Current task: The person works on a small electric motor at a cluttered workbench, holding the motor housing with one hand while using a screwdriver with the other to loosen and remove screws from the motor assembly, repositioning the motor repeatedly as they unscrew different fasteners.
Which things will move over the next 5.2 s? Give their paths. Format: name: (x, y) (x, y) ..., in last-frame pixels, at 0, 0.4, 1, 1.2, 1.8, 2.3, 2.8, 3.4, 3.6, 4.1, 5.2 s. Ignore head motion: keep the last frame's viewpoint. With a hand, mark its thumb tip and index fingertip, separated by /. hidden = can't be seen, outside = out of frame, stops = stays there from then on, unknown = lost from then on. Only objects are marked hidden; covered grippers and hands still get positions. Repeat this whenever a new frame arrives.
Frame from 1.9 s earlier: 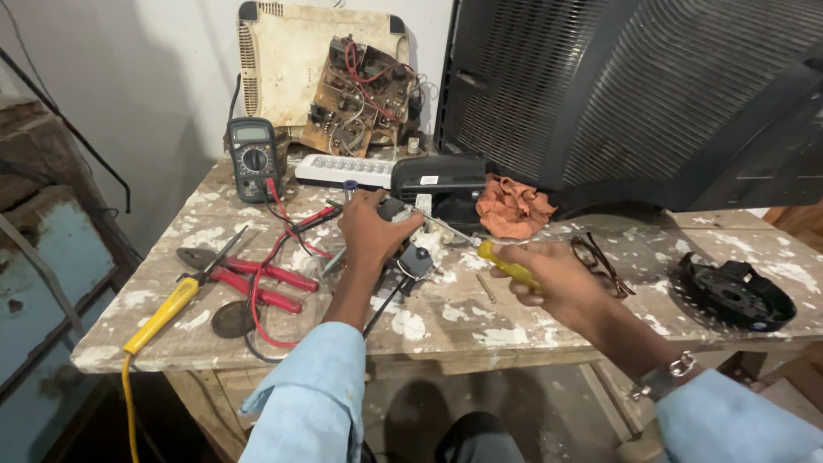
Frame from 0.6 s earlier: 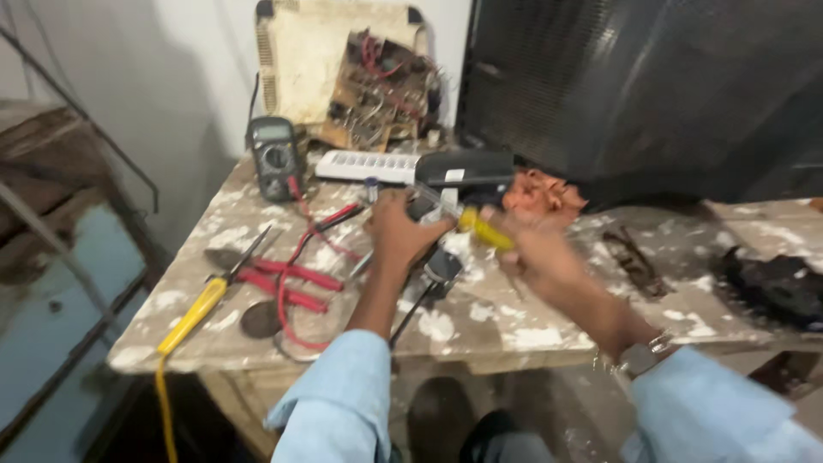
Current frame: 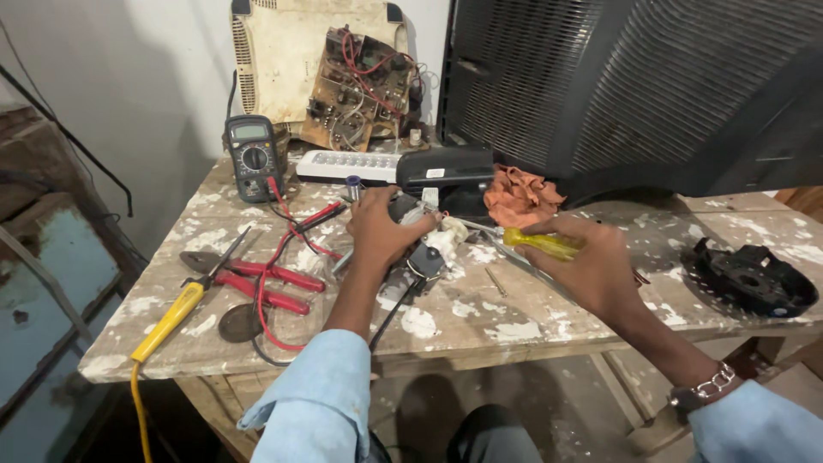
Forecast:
yellow-handled screwdriver: (517, 238) (516, 243) (512, 243) (506, 247) (510, 233) (507, 239) (511, 238) (510, 241) (511, 242) (512, 231) (505, 220)
right hand: (526, 252)/(534, 230) (527, 260)/(535, 236) (521, 259)/(527, 238) (515, 267)/(518, 245) (521, 236)/(530, 224) (524, 263)/(524, 243) (531, 252)/(540, 235) (530, 257)/(539, 257) (537, 249)/(544, 268) (542, 250)/(548, 216) (559, 243)/(572, 225)

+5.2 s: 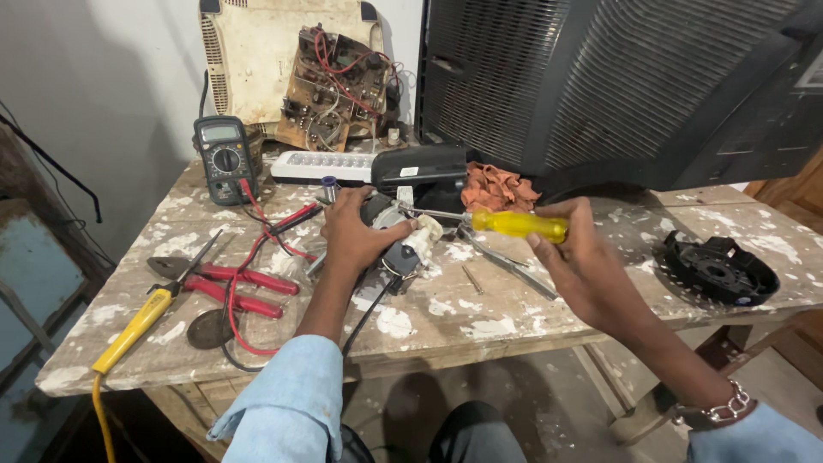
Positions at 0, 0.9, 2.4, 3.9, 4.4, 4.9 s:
yellow-handled screwdriver: (484, 220) (477, 239) stops
right hand: (536, 241)/(549, 223) (510, 261)/(536, 240) (504, 270)/(538, 234) (510, 260)/(535, 243) (504, 262)/(533, 236) (509, 275)/(532, 237)

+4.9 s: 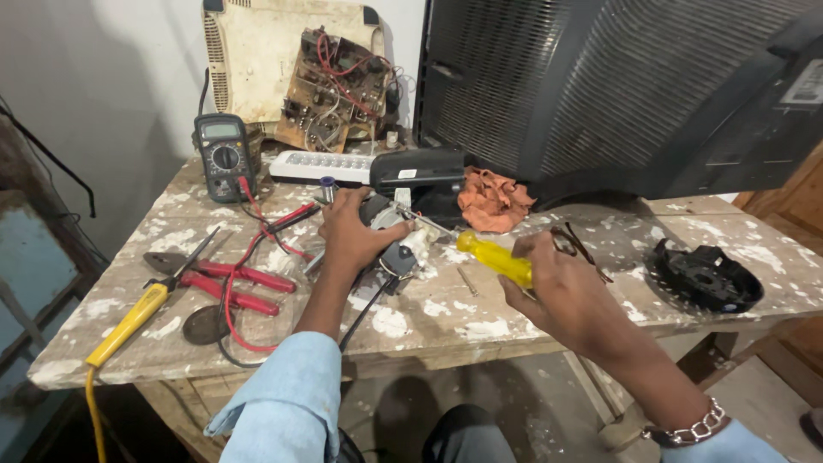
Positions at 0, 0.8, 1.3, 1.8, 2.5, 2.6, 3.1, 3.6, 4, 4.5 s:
right hand: (503, 280)/(527, 244) (513, 259)/(533, 257) (517, 251)/(532, 255) (518, 254)/(532, 252) (516, 257)/(541, 244) (512, 252)/(536, 263) (509, 265)/(525, 238) (486, 273)/(511, 255) (510, 271)/(526, 242) (508, 247)/(514, 252)

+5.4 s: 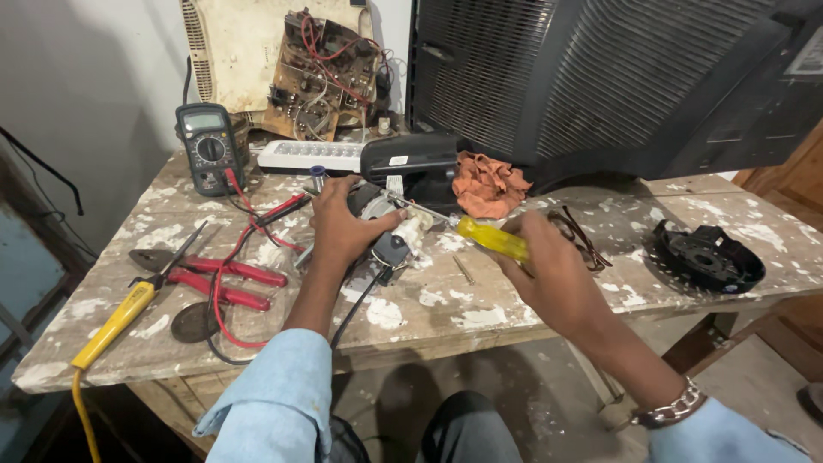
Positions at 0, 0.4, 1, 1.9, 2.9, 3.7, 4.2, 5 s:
right hand: (494, 256)/(514, 227) (502, 242)/(505, 238) (504, 232)/(500, 249) (488, 266)/(506, 240) (497, 250)/(522, 219) (494, 269)/(500, 230) (501, 227)/(512, 227) (504, 232)/(513, 220)

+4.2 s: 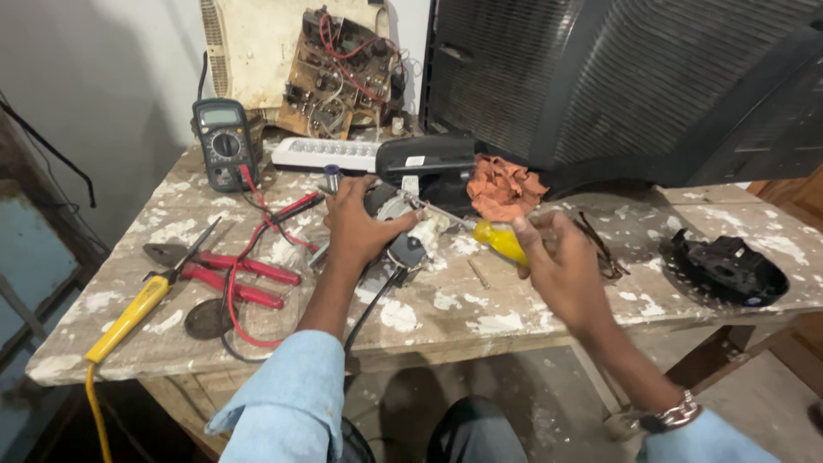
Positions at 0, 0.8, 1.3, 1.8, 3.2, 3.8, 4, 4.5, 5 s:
yellow-handled screwdriver: (485, 233) (486, 228) (486, 230) (479, 235) (480, 226) (479, 225) (472, 223) (476, 226) (476, 218)
right hand: (511, 231)/(522, 231) (515, 237)/(523, 224) (519, 239)/(535, 213) (505, 248)/(523, 248) (520, 253)/(540, 219) (521, 247)/(542, 217) (508, 253)/(530, 229) (512, 253)/(535, 218) (518, 242)/(537, 208)

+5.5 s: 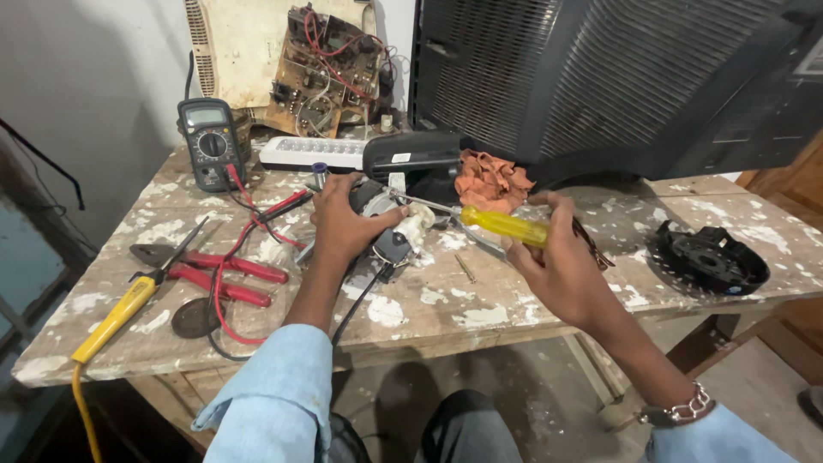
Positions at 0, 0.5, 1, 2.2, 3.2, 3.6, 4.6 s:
right hand: (512, 239)/(533, 208) (502, 233)/(520, 227) (514, 232)/(517, 242) (524, 218)/(536, 223) (506, 240)/(531, 221) (507, 255)/(527, 224) (503, 244)/(524, 214)

